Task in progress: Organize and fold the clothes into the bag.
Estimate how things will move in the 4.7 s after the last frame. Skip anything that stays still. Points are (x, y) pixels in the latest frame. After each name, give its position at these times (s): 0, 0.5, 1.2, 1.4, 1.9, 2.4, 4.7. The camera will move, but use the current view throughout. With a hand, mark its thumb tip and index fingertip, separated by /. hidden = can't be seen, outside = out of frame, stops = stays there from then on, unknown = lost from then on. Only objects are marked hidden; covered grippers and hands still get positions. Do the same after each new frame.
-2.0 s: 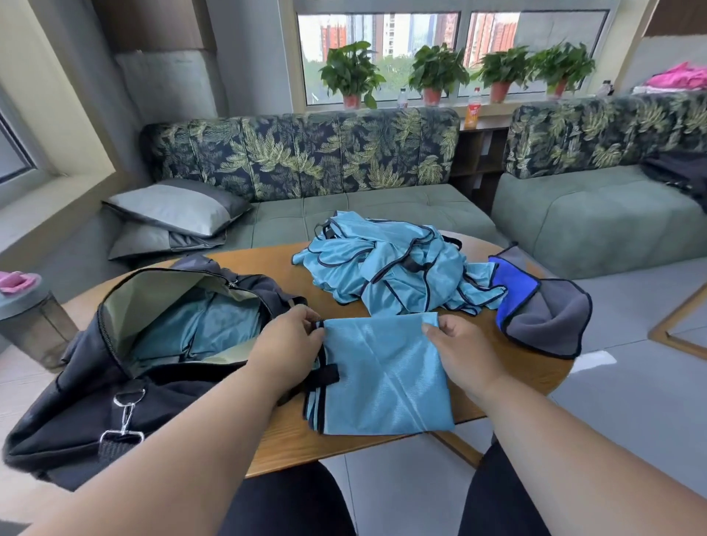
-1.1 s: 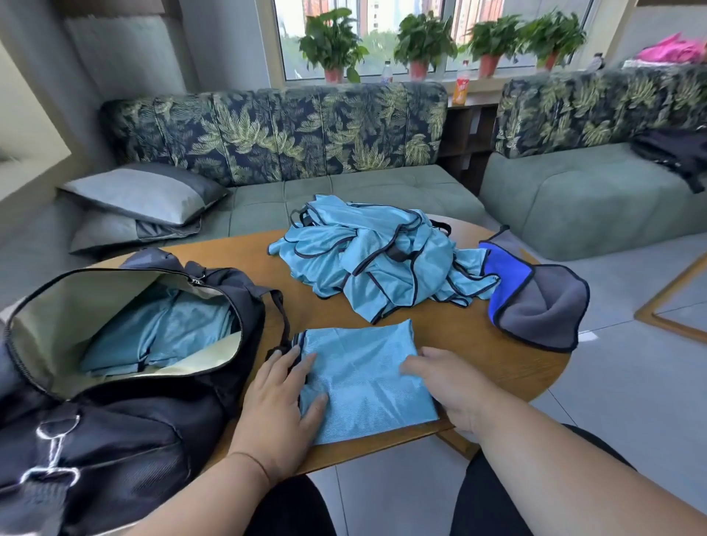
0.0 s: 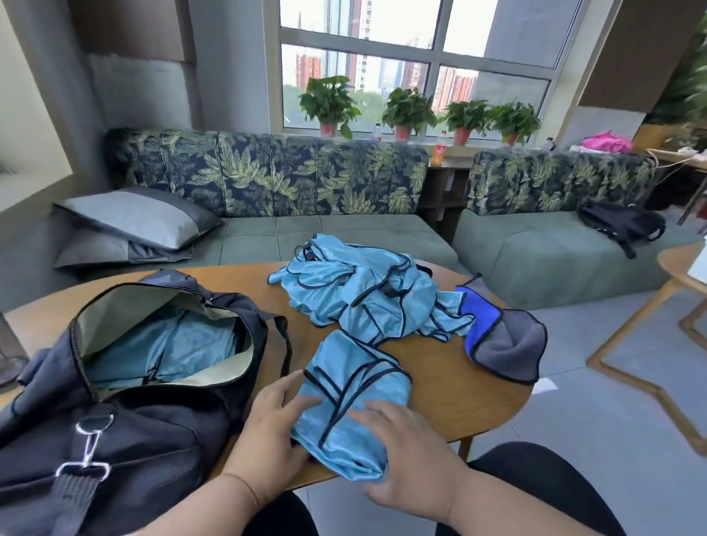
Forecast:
light blue vest with black trim: (349, 400) (344, 401) (342, 387) (337, 390) (336, 396) (332, 409) (153, 354)
black duffel bag: (133, 398) (133, 398) (133, 398) (133, 398) (133, 398) (133, 398) (148, 412)
left hand: (318, 441)/(322, 402) (293, 453)/(309, 437) (303, 351)/(297, 374) (300, 353)/(281, 360) (316, 367)/(287, 370) (312, 383)/(309, 375) (28, 321)/(59, 269)
right hand: (358, 486)/(347, 409) (369, 452)/(355, 434) (370, 368)/(367, 378) (367, 374)/(371, 368) (361, 387)/(372, 393) (367, 413)/(365, 401) (157, 309)/(153, 317)

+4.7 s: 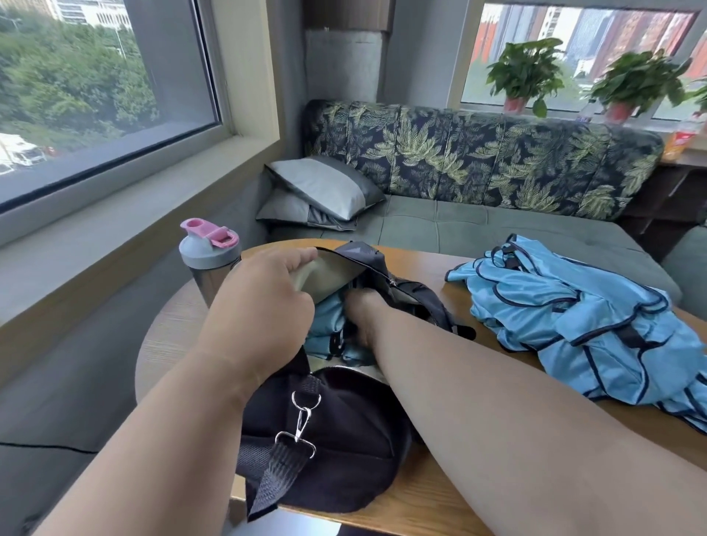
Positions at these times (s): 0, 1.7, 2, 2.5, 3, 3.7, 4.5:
light blue vest with black trim: (340, 329) (348, 331) (351, 333) (365, 335) stops
light blue vest with black trim: (580, 307) (580, 307) (580, 307) (580, 307) (580, 307) (580, 307) (599, 314)
black duffel bag: (331, 387) (333, 384) (333, 380) (331, 381) (292, 351) stops
left hand: (286, 290)/(312, 242) (294, 307)/(326, 266) (296, 306)/(320, 263) (401, 319)/(408, 272) (560, 408)/(556, 366) (596, 351)/(572, 308) (593, 331)/(599, 318)
right hand: (351, 286)/(342, 291) (357, 312)/(352, 304) (384, 330)/(379, 315) (456, 336)/(433, 319) (656, 449)/(634, 430) (681, 400)/(663, 400) (663, 407)/(647, 394)

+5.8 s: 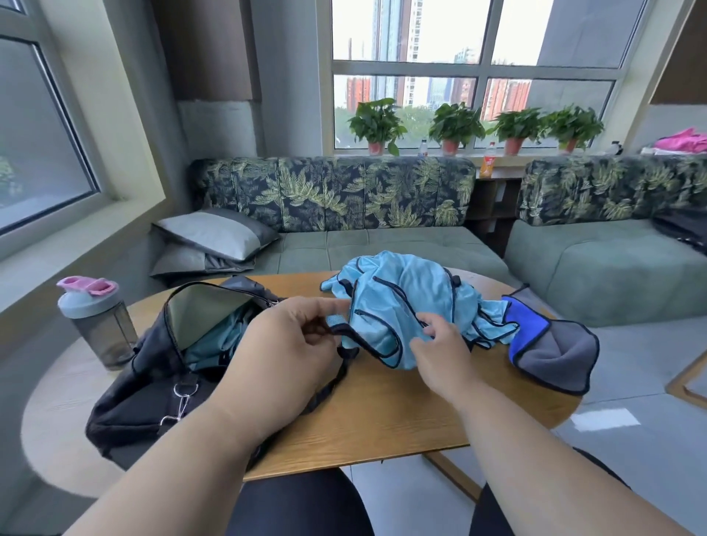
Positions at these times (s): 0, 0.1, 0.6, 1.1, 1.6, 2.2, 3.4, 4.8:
light blue vest with black trim: (389, 309) (389, 310) (382, 319) (382, 319) (393, 305) (405, 353) (440, 414) (404, 397)
left hand: (330, 337)/(350, 307) (338, 334)/(350, 318) (335, 333)/(340, 327) (320, 315)/(329, 317) (392, 320)/(368, 296) (367, 275)/(367, 294) (387, 329)/(385, 309) (377, 301)/(392, 302)
right hand: (417, 338)/(416, 313) (409, 329)/(412, 309) (360, 295)/(376, 274) (383, 281)/(404, 299) (406, 274)/(442, 303) (437, 254)/(435, 272) (562, 247)/(504, 268) (435, 255)/(436, 269)

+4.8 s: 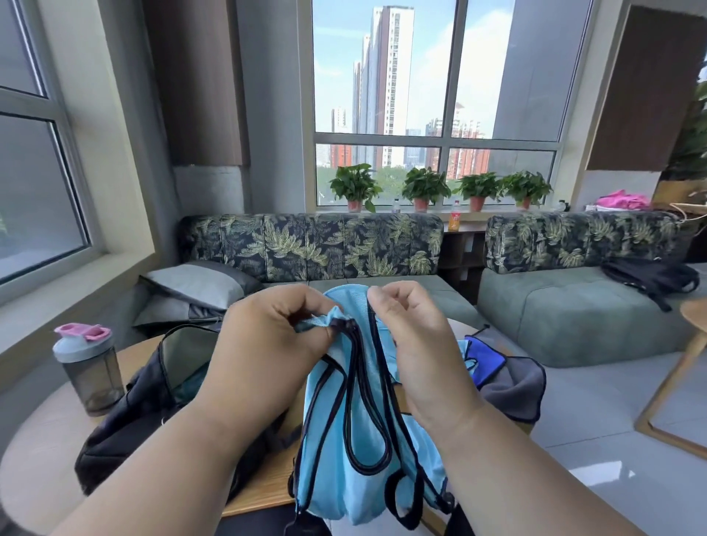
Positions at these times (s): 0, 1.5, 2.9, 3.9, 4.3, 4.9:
light blue vest with black trim: (359, 409) (348, 437) (361, 412) (409, 268) (408, 290) (381, 324)
left hand: (331, 326)/(339, 324) (348, 350)/(335, 344) (343, 337)/(333, 340) (349, 119)/(330, 109) (374, 185)/(366, 142) (352, 202)/(356, 202)
right hand: (367, 292)/(373, 303) (347, 356)/(337, 336) (384, 326)/(372, 315) (409, 71)/(376, 108) (396, 84)/(363, 127) (374, 165)/(359, 176)

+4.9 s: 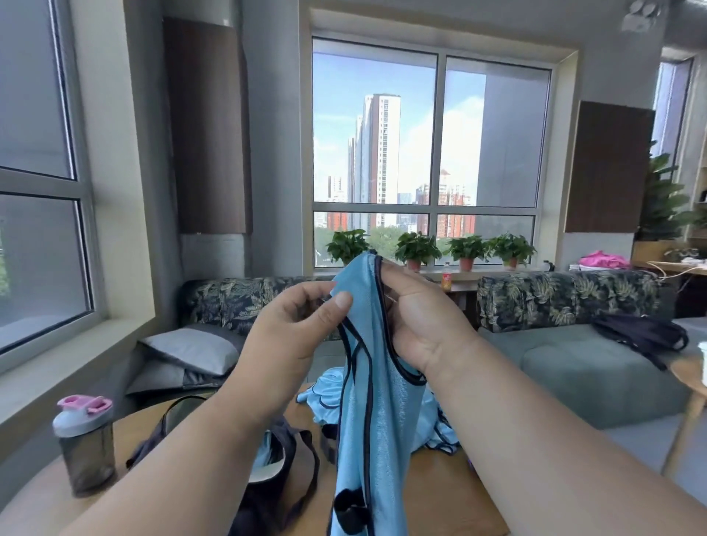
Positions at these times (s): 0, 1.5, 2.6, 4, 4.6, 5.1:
light blue vest with black trim: (373, 398) (341, 439) (321, 453) (363, 488) (357, 465) (366, 470)
left hand: (347, 297)/(350, 293) (300, 314)/(303, 294) (280, 320)/(286, 303) (300, 378)/(310, 380) (301, 420)/(356, 459) (336, 430)/(329, 434)
right hand: (364, 262)/(352, 267) (374, 402)/(377, 393) (359, 469)/(384, 469) (371, 427)/(342, 427) (375, 379)/(351, 383) (391, 377)/(367, 376)

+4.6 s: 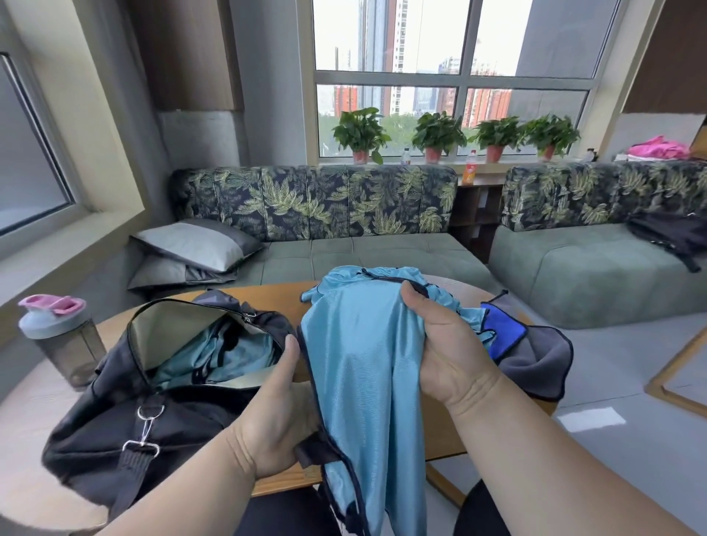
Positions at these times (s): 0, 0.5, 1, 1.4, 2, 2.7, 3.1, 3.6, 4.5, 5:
light blue vest with black trim: (367, 387) (378, 395) (365, 423) (361, 416) (381, 374) (382, 400) (374, 413) (368, 401) (359, 373) (355, 277)
left hand: (295, 333)/(365, 375) (340, 347)/(332, 348) (339, 314)/(317, 327) (322, 290)/(305, 298) (329, 331)/(381, 362) (339, 340)/(364, 348) (319, 345)/(339, 355) (291, 327)/(290, 349) (310, 317)/(299, 315) (292, 259)/(293, 252)
right hand: (394, 286)/(360, 290) (417, 285)/(383, 283) (378, 377)/(352, 367) (403, 342)/(361, 348) (425, 283)/(383, 285) (423, 332)/(390, 334) (415, 362)/(397, 354) (417, 321)/(411, 305) (416, 304)/(403, 299) (421, 230)/(424, 241)

